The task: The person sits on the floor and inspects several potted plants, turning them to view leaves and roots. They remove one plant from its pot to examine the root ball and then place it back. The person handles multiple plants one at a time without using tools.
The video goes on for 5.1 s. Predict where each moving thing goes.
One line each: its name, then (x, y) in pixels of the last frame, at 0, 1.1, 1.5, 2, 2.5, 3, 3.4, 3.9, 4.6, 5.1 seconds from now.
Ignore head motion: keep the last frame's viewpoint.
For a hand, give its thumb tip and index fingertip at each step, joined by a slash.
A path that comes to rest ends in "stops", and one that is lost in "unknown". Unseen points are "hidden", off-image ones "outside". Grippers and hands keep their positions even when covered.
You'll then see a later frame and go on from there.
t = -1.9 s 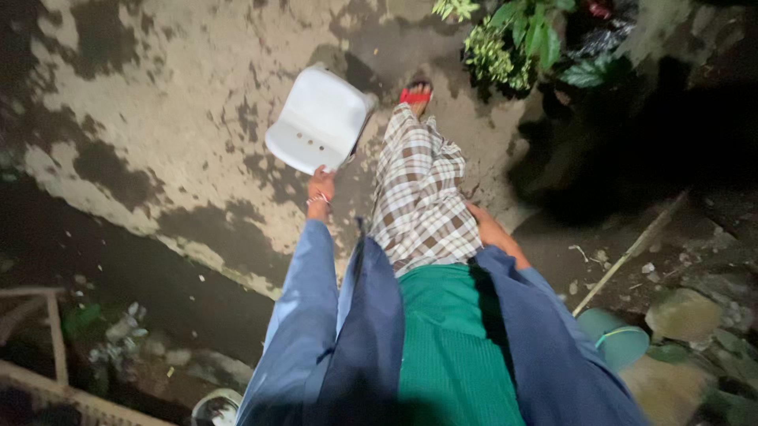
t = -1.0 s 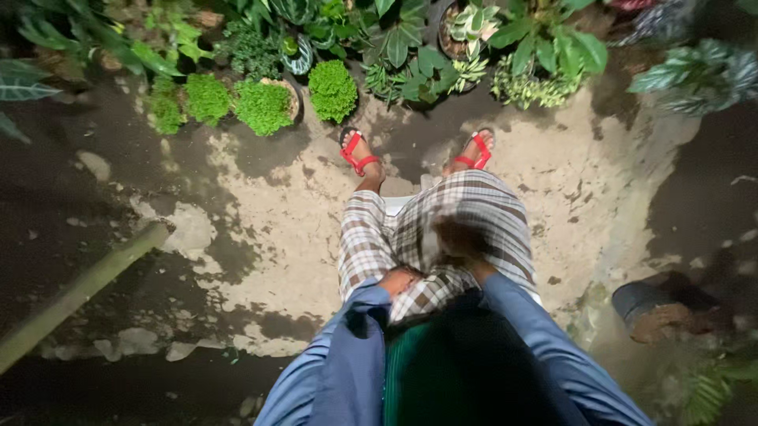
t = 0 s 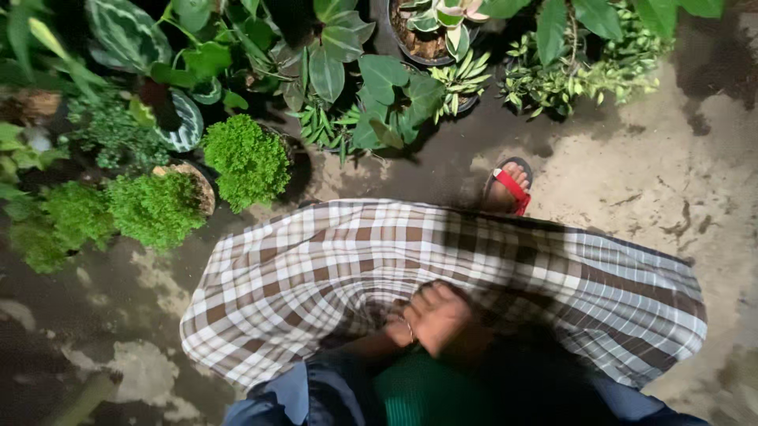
small potted plant with narrow yellow-green leaves: (458, 83) (458, 83) (458, 83) (478, 92) (508, 109) (504, 163) (513, 174) (507, 176) (507, 213) (502, 209)
left hand: (431, 270)/(429, 263) (431, 289)/(431, 273) (448, 313)/(463, 308) (400, 235)/(406, 194) (387, 209)/(383, 168) (426, 185)/(436, 125) (442, 210)/(454, 159) (449, 234)/(450, 164) (458, 240)/(455, 182) (453, 234)/(450, 172)
right hand: (434, 329)/(428, 310) (636, 156)/(625, 152) (545, 126)/(534, 122) (480, 98)/(479, 94) (542, 132)/(530, 141) (597, 234)/(563, 207) (609, 217)/(583, 176) (643, 239)/(627, 215) (578, 260)/(576, 253) (593, 265)/(582, 241)

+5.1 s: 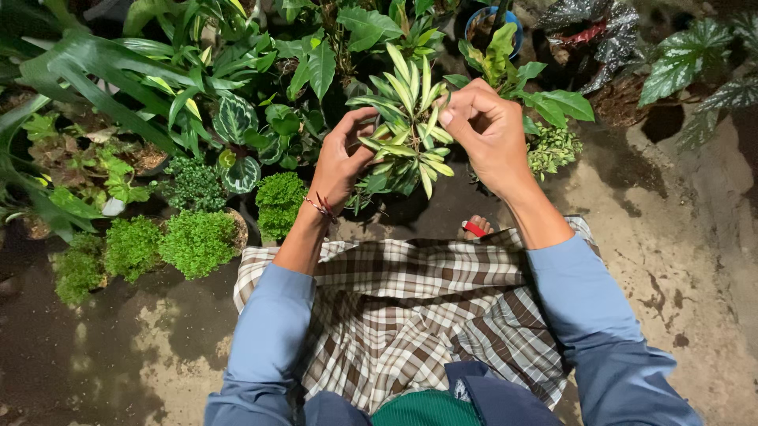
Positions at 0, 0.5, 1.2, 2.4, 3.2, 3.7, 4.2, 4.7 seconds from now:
small potted plant with narrow yellow-green leaves: (406, 123) (402, 124) (373, 101) (357, 102) (376, 100) (374, 102) (373, 52) (359, 51)
left hand: (380, 143)/(378, 115) (377, 142)/(375, 113) (356, 124)/(350, 97) (348, 119)/(340, 90) (357, 120)/(348, 87) (355, 111)/(348, 88) (344, 75)/(346, 57) (369, 83)/(362, 57)
right hand: (443, 114)/(442, 115) (440, 119)/(469, 123) (436, 125)/(427, 156) (419, 157)/(399, 141) (425, 130)/(414, 137) (426, 139)/(403, 130) (464, 74)/(418, 100) (418, 88)/(408, 97)

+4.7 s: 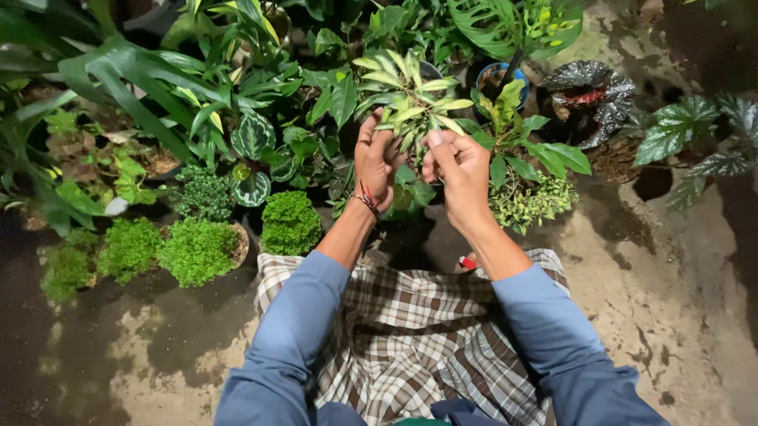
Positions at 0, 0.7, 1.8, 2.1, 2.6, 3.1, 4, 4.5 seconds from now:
small potted plant with narrow yellow-green leaves: (411, 98) (399, 93) (402, 108) (415, 114) (428, 130) (440, 158) (443, 166) (437, 173)
left hand: (389, 130)/(384, 109) (367, 123)/(387, 114) (366, 124)/(382, 116) (378, 133)/(385, 108) (394, 145)/(399, 116) (416, 155)/(417, 129) (420, 154)/(419, 135) (421, 158)/(419, 135)
right hand: (435, 137)/(424, 144) (439, 141)/(424, 137) (468, 121)/(446, 132) (459, 129)/(457, 133) (494, 116)/(473, 115) (469, 125)/(450, 121) (487, 121)/(476, 112) (456, 141)/(458, 129)

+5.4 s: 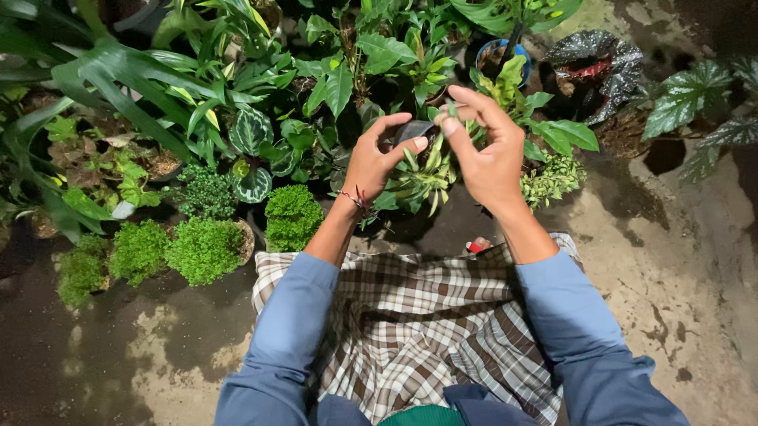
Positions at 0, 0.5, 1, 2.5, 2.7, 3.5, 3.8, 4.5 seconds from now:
right hand: (447, 121)/(453, 89) (442, 142)/(435, 132) (419, 163)/(421, 139) (434, 147)/(427, 144) (435, 151)/(428, 145) (435, 152)/(429, 149) (437, 145)/(430, 151) (449, 145)/(431, 151)

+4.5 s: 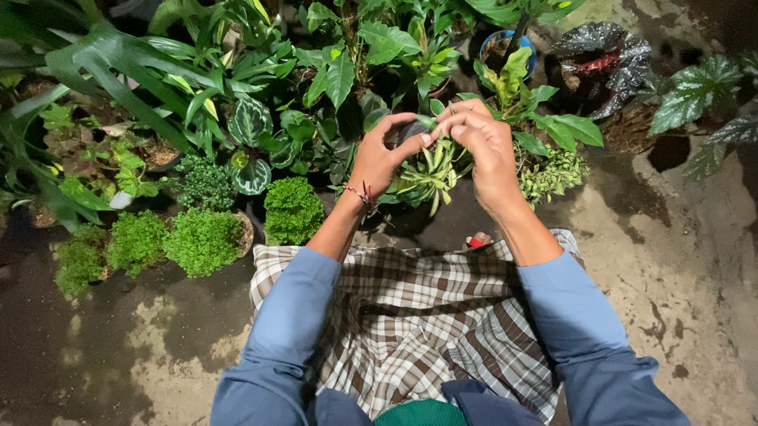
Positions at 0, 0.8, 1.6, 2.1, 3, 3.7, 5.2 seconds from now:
small potted plant with narrow yellow-green leaves: (428, 159) (432, 142) (407, 95) (401, 85) stops
left hand: (425, 141)/(414, 119) (414, 128)/(412, 116) (376, 106)/(393, 118) (370, 107)/(383, 121) (367, 115)/(388, 120) (364, 115)/(385, 113) (380, 120)/(384, 110)
right hand: (458, 132)/(438, 138) (483, 102)/(468, 79) (467, 119)/(458, 131) (411, 155)/(405, 142) (403, 171)/(393, 160) (405, 165)/(401, 164) (440, 127)/(421, 131)

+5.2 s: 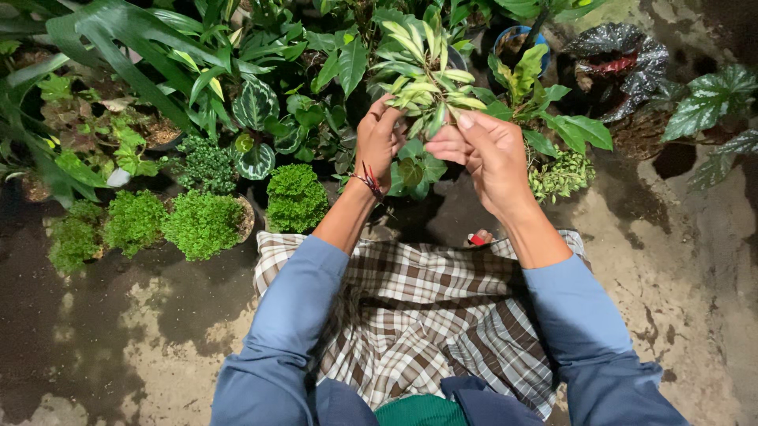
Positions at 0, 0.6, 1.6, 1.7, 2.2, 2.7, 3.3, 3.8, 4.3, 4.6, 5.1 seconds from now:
small potted plant with narrow yellow-green leaves: (428, 75) (426, 78) (444, 97) (441, 96) (457, 104) (460, 95) (455, 95) (448, 98) (443, 105) (440, 109) (438, 114)
left hand: (400, 107)/(403, 97) (392, 101)/(403, 92) (403, 117)/(413, 112) (400, 106)/(409, 117) (415, 112)/(421, 100) (416, 100)/(410, 85) (393, 82)/(403, 75) (401, 81)/(413, 87) (412, 85)/(407, 72) (411, 88)/(411, 88) (416, 99)/(384, 65)
right hand: (463, 118)/(443, 121) (451, 129)/(439, 131) (531, 85)/(509, 91) (525, 86)/(499, 94) (495, 109)/(486, 101) (498, 104)/(489, 90) (497, 107)/(486, 88) (489, 110)/(479, 93) (483, 115)/(480, 95) (480, 117)/(479, 96) (476, 119)/(476, 98)

